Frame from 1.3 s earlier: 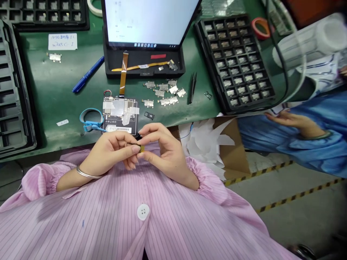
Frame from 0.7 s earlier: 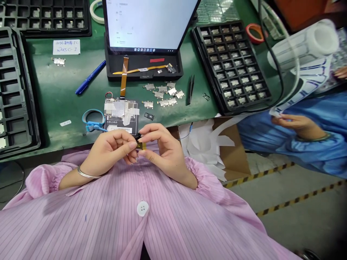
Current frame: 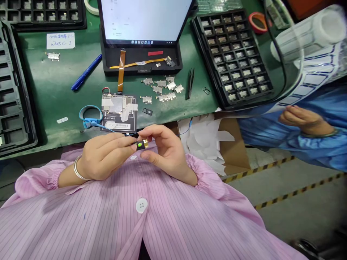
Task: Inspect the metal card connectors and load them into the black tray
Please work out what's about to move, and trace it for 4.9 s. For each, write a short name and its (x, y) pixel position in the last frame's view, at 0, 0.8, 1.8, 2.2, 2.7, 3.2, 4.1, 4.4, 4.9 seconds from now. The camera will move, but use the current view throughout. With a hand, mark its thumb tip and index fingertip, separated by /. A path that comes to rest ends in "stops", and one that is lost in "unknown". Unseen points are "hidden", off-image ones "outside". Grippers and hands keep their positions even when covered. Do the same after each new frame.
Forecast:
left hand: (129, 148)/(133, 151) (133, 151)/(136, 154) (138, 148)/(132, 151) (136, 145)/(132, 152) (131, 141)/(128, 153) (132, 144)/(128, 157) stops
right hand: (138, 155)/(140, 135) (137, 159)/(142, 146) (134, 155)/(137, 145) (134, 153)/(138, 144) (138, 157)/(139, 141) (141, 147)/(142, 147) (141, 152)/(144, 148) (141, 151)/(144, 147) (139, 148)/(142, 147)

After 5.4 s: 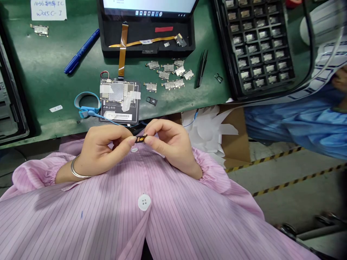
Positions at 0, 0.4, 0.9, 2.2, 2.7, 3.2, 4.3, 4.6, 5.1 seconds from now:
small black card holder with yellow insert: (140, 139) (141, 138) (140, 135) (132, 158) (121, 160) (102, 130) (123, 131) (136, 124) (167, 96)
left hand: (134, 138)/(130, 150) (136, 141)/(132, 150) (134, 134)/(129, 146) (127, 155)/(123, 164) (120, 152)/(114, 164) (101, 124)/(99, 141) (124, 132)/(119, 146) (132, 124)/(130, 136) (123, 111)/(124, 110)
right hand: (143, 138)/(147, 140) (144, 138)/(150, 139) (142, 136)/(148, 136) (135, 162)/(139, 164) (130, 158)/(125, 167) (106, 130)/(108, 132) (119, 132)/(132, 143) (136, 123)/(138, 123) (172, 97)/(174, 91)

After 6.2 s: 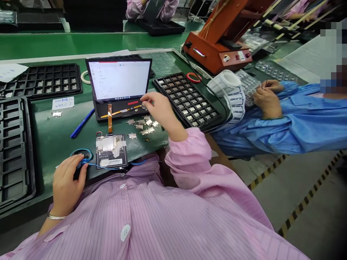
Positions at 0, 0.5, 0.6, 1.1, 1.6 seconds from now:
blue anti-static wrist strap: (82, 158) (87, 162) stops
left hand: (85, 165)/(85, 156) (89, 171)/(89, 159) (89, 172)/(89, 161) (78, 188)/(75, 180) (77, 178)/(77, 169)
right hand: (144, 103)/(140, 103) (162, 195)/(163, 198) (157, 191)/(160, 196) (174, 120)/(174, 118) (163, 113)/(162, 112)

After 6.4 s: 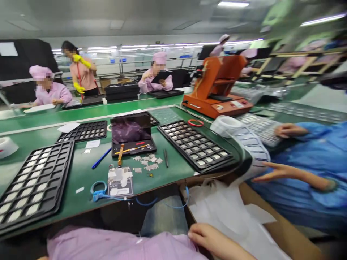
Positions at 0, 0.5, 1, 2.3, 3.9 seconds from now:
right hand: (185, 228)/(189, 241) (193, 167)/(186, 167) (169, 164)/(168, 165) (164, 164)/(164, 164) unknown

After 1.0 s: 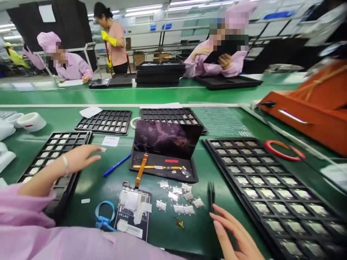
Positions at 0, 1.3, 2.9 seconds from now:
left hand: (100, 155)/(102, 150) (96, 140)/(95, 135) unknown
right hand: (215, 224)/(210, 218) (204, 216)/(203, 212) unknown

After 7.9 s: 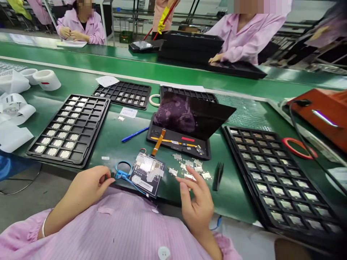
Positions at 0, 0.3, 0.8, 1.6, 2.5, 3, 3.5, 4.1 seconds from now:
blue anti-static wrist strap: (123, 172) (118, 175) (107, 177) (150, 207) (107, 259) (89, 231) (95, 223) hidden
left hand: (111, 177)/(108, 181) (107, 180)/(104, 185) (104, 183)/(107, 180) (146, 189)/(152, 191) (137, 180)/(145, 173) (128, 182)/(130, 169) (132, 184)/(137, 175) (135, 186)/(141, 173)
right hand: (183, 183)/(178, 180) (118, 178)/(121, 177) (117, 177)/(119, 180) (145, 198)/(148, 193) (116, 254)/(114, 230) (151, 198)/(152, 184) (159, 197)/(160, 185) (154, 202)/(158, 188)

